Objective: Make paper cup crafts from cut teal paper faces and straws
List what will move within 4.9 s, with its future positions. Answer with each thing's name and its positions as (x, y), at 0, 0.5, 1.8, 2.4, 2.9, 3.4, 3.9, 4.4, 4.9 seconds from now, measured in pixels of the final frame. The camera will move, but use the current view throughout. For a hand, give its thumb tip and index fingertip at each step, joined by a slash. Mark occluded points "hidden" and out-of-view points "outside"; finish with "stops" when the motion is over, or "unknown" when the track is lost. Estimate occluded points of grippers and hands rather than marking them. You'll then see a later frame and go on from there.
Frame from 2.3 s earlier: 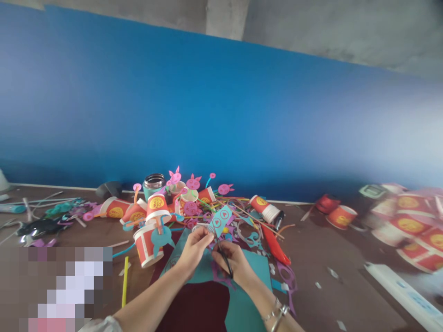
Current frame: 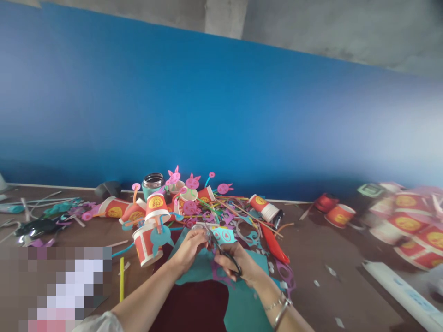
black-handled scissors: (224, 253) (233, 243) (227, 246) (227, 247) stops
teal paper strip with drawn faces: (224, 235) (222, 227) (207, 219) (211, 224) (212, 225) (213, 225) (211, 224) (210, 224) (209, 227)
left hand: (210, 237)/(207, 247) (209, 235)/(208, 244) (206, 223)/(209, 233) (213, 229)/(212, 242) (215, 231)/(208, 245) (216, 232)/(210, 247) (214, 230)/(208, 243) (213, 228)/(211, 240) (218, 233)/(215, 241)
right hand: (214, 257)/(219, 262) (221, 240)/(225, 244) (216, 246)/(218, 246) (215, 244)/(217, 248) (215, 243)/(218, 248) (215, 243)/(218, 248) (215, 243)/(218, 248) (214, 243)/(217, 250) (215, 246)/(215, 252)

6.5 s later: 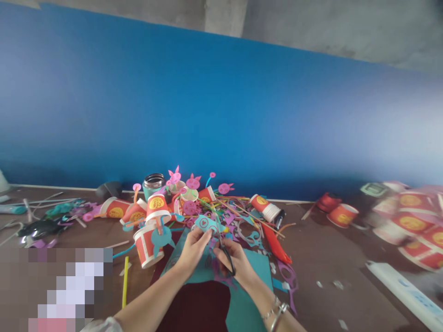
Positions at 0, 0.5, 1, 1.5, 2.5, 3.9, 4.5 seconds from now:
teal paper strip with drawn faces: (207, 224) (207, 224) (208, 223) (209, 223) (212, 222) (216, 224) (218, 226)
right hand: (212, 250)/(215, 252) (213, 250)/(217, 254) (212, 251)/(216, 254) (212, 251)/(216, 254) (212, 252)/(215, 254) (213, 253)/(216, 236) (213, 252)/(215, 239)

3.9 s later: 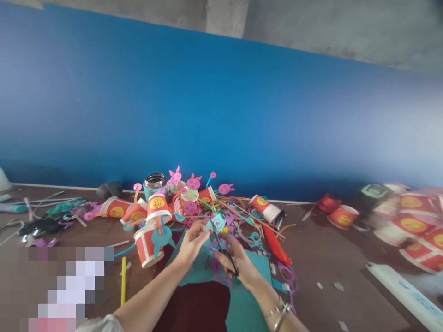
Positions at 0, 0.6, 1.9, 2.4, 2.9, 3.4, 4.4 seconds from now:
teal paper strip with drawn faces: (216, 224) (218, 226) (222, 232) (222, 237) (221, 239) stops

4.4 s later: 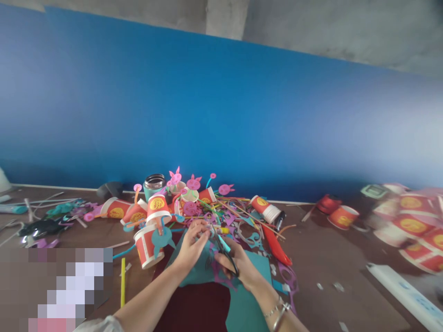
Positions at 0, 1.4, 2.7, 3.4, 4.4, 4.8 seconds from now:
right hand: (214, 255)/(214, 242) (213, 257)/(221, 259) (214, 259)/(218, 258) (212, 257)/(217, 252) (216, 261)/(212, 250) (216, 262)/(213, 251)

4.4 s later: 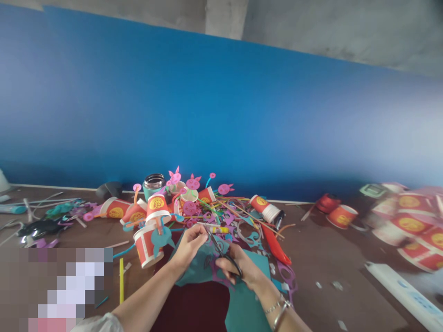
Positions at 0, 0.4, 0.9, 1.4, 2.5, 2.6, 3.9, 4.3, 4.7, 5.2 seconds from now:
black-handled scissors: (223, 255) (223, 254) (223, 254) (230, 242) (233, 241) (231, 242) (222, 253) stops
teal paper strip with drawn faces: (219, 245) (218, 245) (218, 245) (219, 241) (222, 239) (222, 240) (212, 222) stops
left hand: (209, 234)/(203, 242) (209, 234)/(204, 242) (209, 234)/(204, 242) (208, 234)/(203, 243) (216, 244)/(215, 247) (218, 242)/(219, 243) (215, 233)/(215, 234) (215, 233)/(216, 236) (217, 236)/(216, 240) (217, 236)/(217, 240)
right hand: (215, 261)/(212, 250) (215, 261)/(212, 251) (214, 261)/(213, 254) (219, 246)/(224, 251) (222, 244)/(228, 243) (220, 247)/(226, 247) (210, 255)/(212, 254) (209, 252)/(214, 256) stops

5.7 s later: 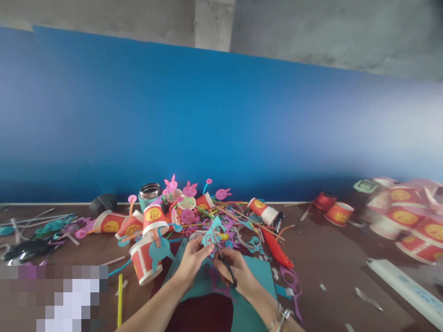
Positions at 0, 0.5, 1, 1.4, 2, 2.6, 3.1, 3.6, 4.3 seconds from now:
left hand: (217, 245)/(214, 249) (216, 244)/(214, 246) (215, 244)/(215, 243) (211, 242)/(211, 243) (208, 240)/(207, 244) (212, 239)/(209, 249) (212, 239)/(210, 250) (211, 238)/(209, 249) (209, 237)/(208, 246)

